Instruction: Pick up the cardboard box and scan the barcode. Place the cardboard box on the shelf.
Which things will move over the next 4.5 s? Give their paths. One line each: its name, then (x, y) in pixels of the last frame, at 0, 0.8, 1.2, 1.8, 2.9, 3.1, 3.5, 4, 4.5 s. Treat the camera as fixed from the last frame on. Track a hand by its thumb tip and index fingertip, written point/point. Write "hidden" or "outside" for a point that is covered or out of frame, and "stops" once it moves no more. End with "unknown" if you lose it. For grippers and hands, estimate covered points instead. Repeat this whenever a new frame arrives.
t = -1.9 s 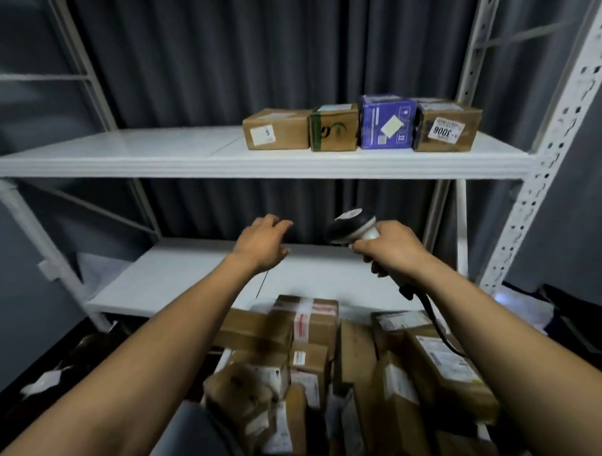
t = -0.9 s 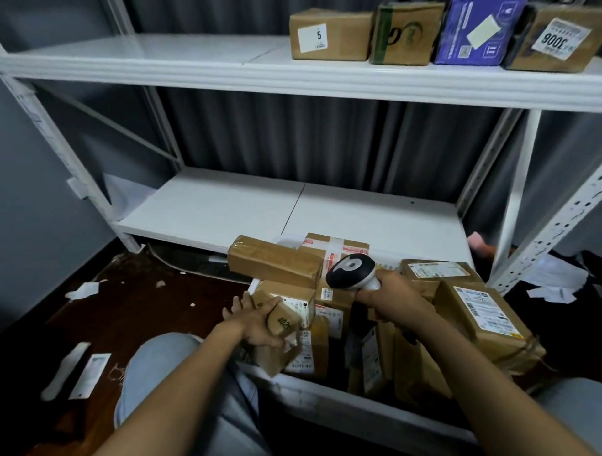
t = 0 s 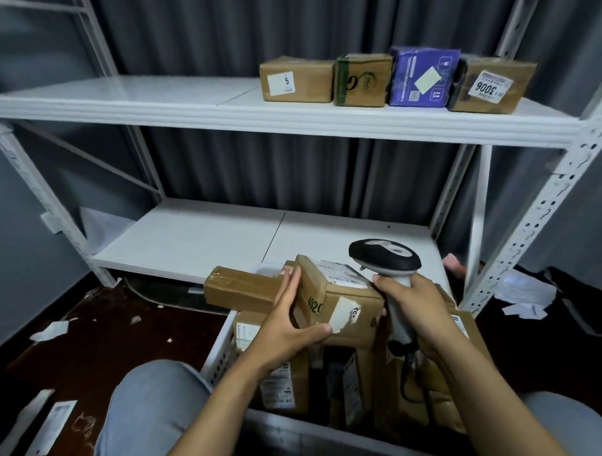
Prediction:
black and white barcode scanner: (388, 263) (398, 265) (401, 283) (419, 273) (351, 134) (356, 80) (389, 47) (405, 51) (399, 64)
small cardboard box with green print and torn sticker: (337, 303) (346, 293) (303, 265) (310, 263) (292, 144) (292, 91) (300, 64) (320, 70) (319, 67)
left hand: (339, 330)/(302, 262) (324, 304)/(296, 262) (289, 274)/(256, 252) (298, 272)/(264, 246) (287, 148)/(282, 147) (280, 95)/(278, 96) (281, 50)/(288, 67) (315, 65)/(294, 52) (326, 89)/(303, 59)
right hand: (374, 273)/(374, 274) (385, 282)/(384, 272) (399, 306)/(404, 302) (420, 298)/(431, 305) (339, 156)/(341, 149) (340, 104)/(340, 104) (377, 67)/(379, 73) (395, 70)/(398, 74) (388, 80)/(391, 87)

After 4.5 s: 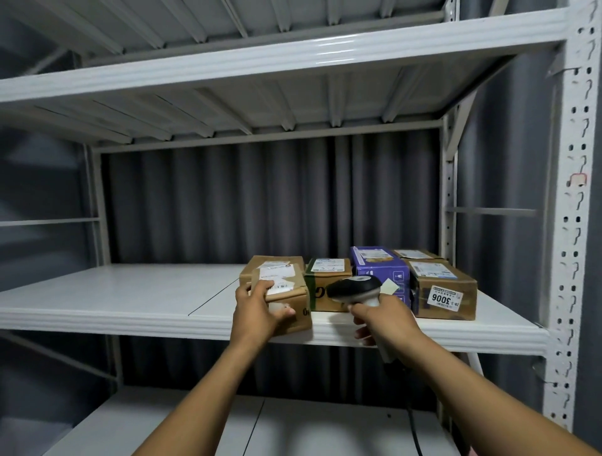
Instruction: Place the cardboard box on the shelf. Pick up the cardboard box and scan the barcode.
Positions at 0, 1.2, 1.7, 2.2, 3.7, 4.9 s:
black and white barcode scanner: (357, 291) (400, 279) (409, 281) (397, 289) outside outside
small cardboard box with green print and torn sticker: (284, 299) (332, 301) (331, 288) (332, 285) (337, 278) (337, 278)
left hand: (294, 309)/(272, 281) (335, 303)/(323, 277) (334, 289)/(332, 266) (323, 305)/(322, 275) outside outside
right hand: (350, 306)/(354, 310) (394, 294)/(396, 295) (404, 293)/(408, 298) (393, 307)/(399, 312) outside outside

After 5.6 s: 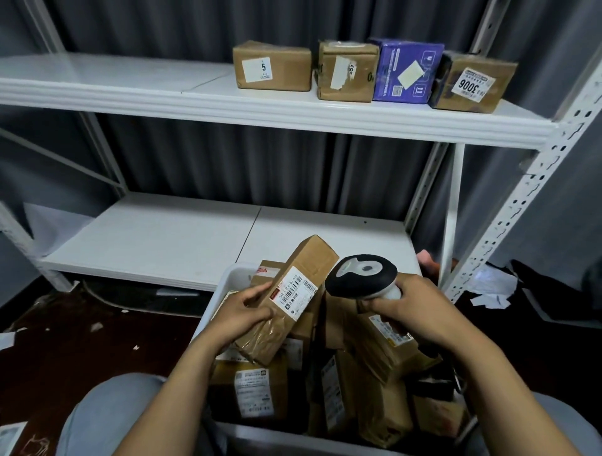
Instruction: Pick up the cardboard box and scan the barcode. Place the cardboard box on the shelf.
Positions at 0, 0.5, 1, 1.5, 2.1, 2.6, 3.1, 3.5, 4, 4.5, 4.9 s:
black and white barcode scanner: (364, 279) (364, 275) (361, 222) (378, 94) (322, 70) (321, 62) (318, 65) (324, 63) (345, 63) (397, 192) (461, 295)
long narrow taped cardboard box: (287, 299) (288, 301) (263, 244) (272, 130) (219, 90) (222, 67) (216, 60) (228, 58) (232, 53) (223, 63) (223, 63)
left hand: (274, 312)/(274, 280) (276, 312)/(277, 280) (248, 251)/(254, 238) (256, 94)/(264, 97) (202, 49)/(208, 57) (244, 71)/(223, 39) (226, 74)/(203, 42) (239, 73)/(225, 43) (243, 67)/(246, 43) (306, 228)/(306, 199) (382, 338)/(370, 301)
right hand: (361, 301)/(369, 295) (361, 296)/(370, 291) (353, 242)/(361, 246) (365, 119)/(374, 126) (316, 92)/(326, 97) (313, 78)/(319, 86) (312, 81)/(319, 86) (319, 80)/(326, 86) (340, 82)/(345, 90) (397, 216)/(407, 216) (461, 318)/(467, 313)

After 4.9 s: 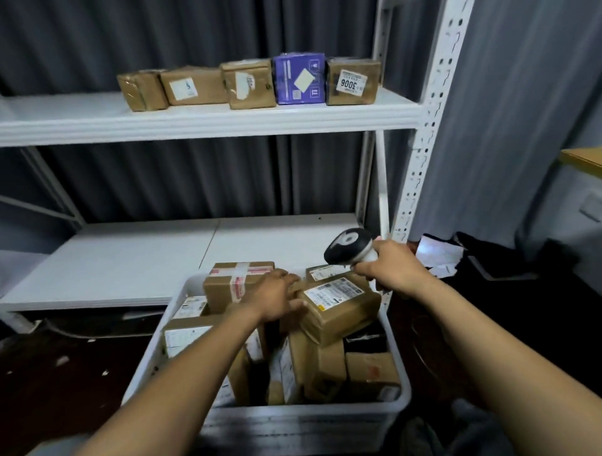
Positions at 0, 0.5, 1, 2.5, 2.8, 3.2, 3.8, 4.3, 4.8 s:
black and white barcode scanner: (351, 248) (367, 265) (370, 282) (324, 269) (311, 247) (262, 167) (235, 84) (250, 82) (256, 79)
wide cardboard box with yellow-marked shipping label: (339, 305) (339, 304) (318, 300) (267, 298) (259, 277) (199, 208) (145, 96) (151, 86) (186, 81)
left hand: (305, 302)/(298, 274) (330, 326)/(312, 285) (305, 332)/(264, 267) (253, 319)/(224, 280) (243, 295)/(210, 269) (168, 208)/(150, 207) (122, 81)/(102, 102) (158, 93)/(123, 105) (203, 141)/(181, 74)
right hand: (351, 267)/(358, 262) (367, 280)/(373, 277) (358, 297)/(361, 291) (317, 284)/(326, 293) (304, 263)/(310, 266) (257, 185)/(262, 191) (230, 105)/(235, 110) (245, 97)/(250, 102) (251, 95)/(255, 99)

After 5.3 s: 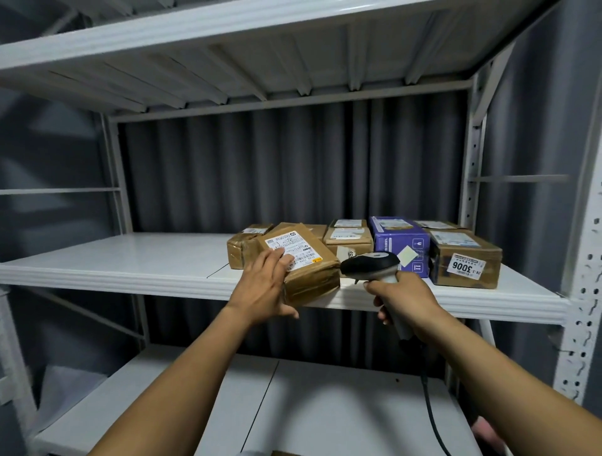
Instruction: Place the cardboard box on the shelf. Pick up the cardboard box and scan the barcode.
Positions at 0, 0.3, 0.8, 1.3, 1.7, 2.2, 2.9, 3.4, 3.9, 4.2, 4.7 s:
black and white barcode scanner: (373, 268) (377, 269) (378, 268) (382, 269) (379, 267) (371, 262) (375, 268) (405, 429) outside outside outside
wide cardboard box with yellow-marked shipping label: (296, 262) (301, 270) (275, 264) (272, 262) (275, 260) (280, 258) (285, 252) stops
left hand: (298, 321)/(286, 260) (294, 306)/(292, 260) (299, 315)/(293, 255) (305, 287)/(303, 239) (313, 279)/(305, 233) (306, 267)/(288, 237) (308, 272)/(299, 241) (330, 453)/(321, 407) outside outside outside
right hand: (366, 284)/(372, 290) (370, 285)/(377, 291) (372, 284)/(376, 289) (376, 284)/(383, 290) (376, 282)/(380, 287) (368, 277)/(374, 281) (373, 285)/(379, 289) outside outside outside outside

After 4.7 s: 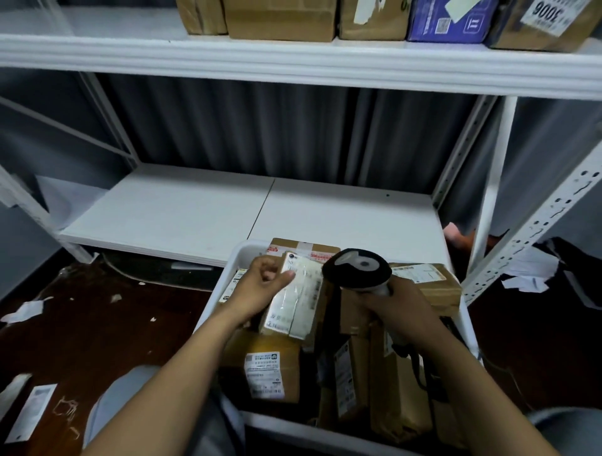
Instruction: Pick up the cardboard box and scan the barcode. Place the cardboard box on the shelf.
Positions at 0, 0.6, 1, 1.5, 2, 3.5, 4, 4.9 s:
black and white barcode scanner: (359, 273) (376, 275) (385, 292) (393, 288) (366, 240) outside outside (349, 250)
small flat cardboard box with large white label: (297, 297) (318, 300) (296, 287) (298, 290) (272, 257) outside outside (195, 6)
left hand: (294, 269)/(282, 262) (300, 312)/(300, 273) (272, 287)/(270, 269) (273, 290)/(270, 270) (244, 257)/(248, 253) (220, 32)/outside (223, 26)/outside (279, 283)/(270, 254)
right hand: (355, 291)/(361, 294) (367, 295)/(371, 300) (386, 310)/(397, 318) (392, 309)/(407, 322) (361, 266)/(370, 268) (302, 4)/(311, 11) (300, 15)/(311, 23) (348, 267)/(357, 270)

